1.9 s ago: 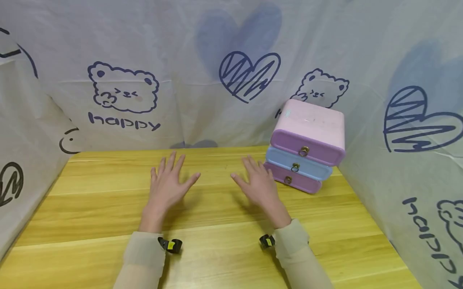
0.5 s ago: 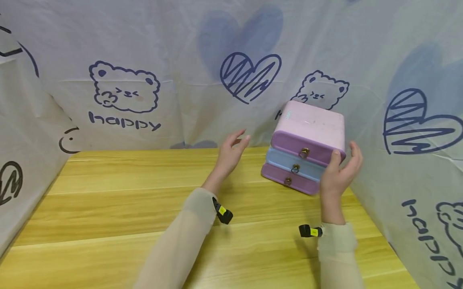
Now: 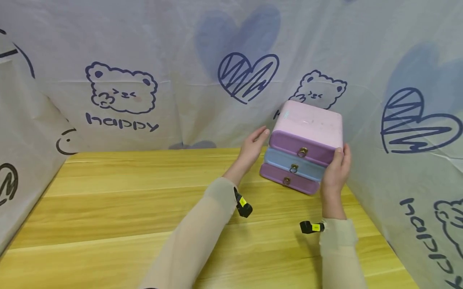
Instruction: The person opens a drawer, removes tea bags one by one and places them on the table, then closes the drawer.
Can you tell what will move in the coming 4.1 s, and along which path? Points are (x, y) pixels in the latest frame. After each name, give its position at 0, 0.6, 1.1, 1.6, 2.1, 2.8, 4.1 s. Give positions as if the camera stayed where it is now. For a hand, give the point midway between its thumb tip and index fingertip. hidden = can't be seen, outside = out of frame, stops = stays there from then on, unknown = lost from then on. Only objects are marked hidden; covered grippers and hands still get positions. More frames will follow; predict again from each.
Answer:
pink three-drawer storage box: (304, 141) (302, 142) (286, 143) (257, 144) (234, 143) (210, 141) (210, 141)
purple drawer with ring pull: (303, 149) (301, 150) (285, 154) (257, 155) (235, 154) (212, 152) (211, 152)
left hand: (263, 129) (268, 129) (250, 133) (222, 138) (198, 141) (174, 141) (172, 141)
right hand: (337, 146) (335, 146) (319, 147) (290, 145) (267, 141) (245, 137) (246, 136)

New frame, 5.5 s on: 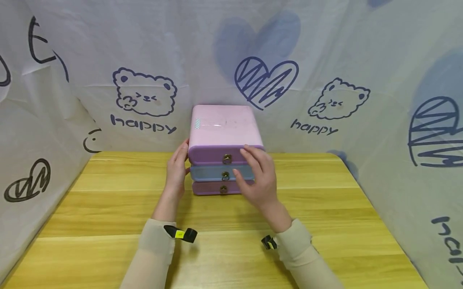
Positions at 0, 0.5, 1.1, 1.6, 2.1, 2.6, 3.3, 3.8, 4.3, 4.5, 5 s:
purple drawer with ring pull: (226, 156) (226, 156) (226, 156) (226, 156) (226, 155) (226, 155) (226, 160) (227, 164) (227, 168) (227, 169) (227, 173)
right hand: (237, 160) (226, 166) (223, 164) (223, 161) (222, 161) (223, 160) (223, 165) (224, 171) (223, 178) (223, 181) (223, 187)

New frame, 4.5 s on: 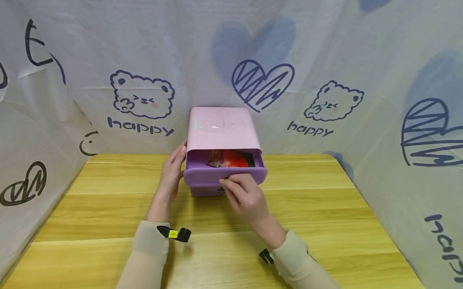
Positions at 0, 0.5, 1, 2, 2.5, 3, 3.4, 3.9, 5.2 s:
bright red and black tea bag: (237, 160) (237, 160) (237, 160) (237, 160) (237, 160) (237, 160) (237, 160) (237, 160) (233, 177)
right hand: (221, 182) (221, 188) (222, 192) (224, 203) (223, 206) (232, 204) (243, 180) (235, 172) (230, 181)

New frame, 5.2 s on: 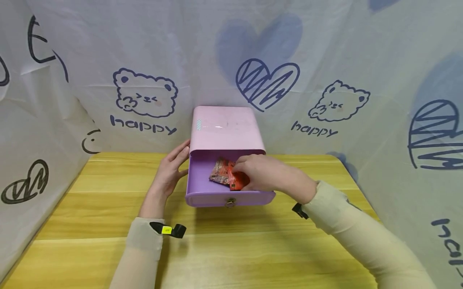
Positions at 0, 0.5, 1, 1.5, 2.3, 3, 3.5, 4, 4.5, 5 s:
bright red and black tea bag: (238, 179) (238, 177) (236, 171) (235, 166) (240, 163) (254, 154) (269, 151) (281, 151) (286, 152) (283, 157)
right hand: (234, 181) (234, 178) (233, 172) (235, 166) (242, 163) (262, 159) (276, 158) (285, 159) (289, 158) (286, 160)

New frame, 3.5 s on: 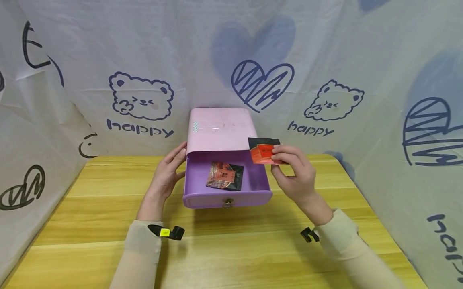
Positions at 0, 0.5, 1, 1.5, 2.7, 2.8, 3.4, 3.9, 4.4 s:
bright red and black tea bag: (264, 151) (276, 151) (282, 152) (279, 156) (273, 165) stops
right hand: (271, 158) (281, 159) (286, 158) (282, 160) (275, 165) (275, 166) (268, 166) (270, 170) (271, 171)

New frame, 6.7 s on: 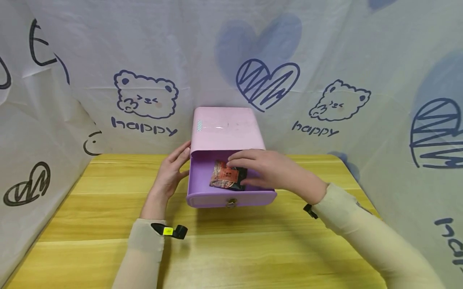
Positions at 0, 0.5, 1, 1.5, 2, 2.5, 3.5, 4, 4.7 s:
patterned red and black tea bag: (229, 176) (229, 176) (228, 177) (227, 174) (227, 172) (228, 172) (238, 170) (248, 165) (265, 160)
right hand: (234, 174) (230, 184) (228, 184) (226, 178) (227, 175) (229, 173) (240, 170) (248, 165) (263, 161)

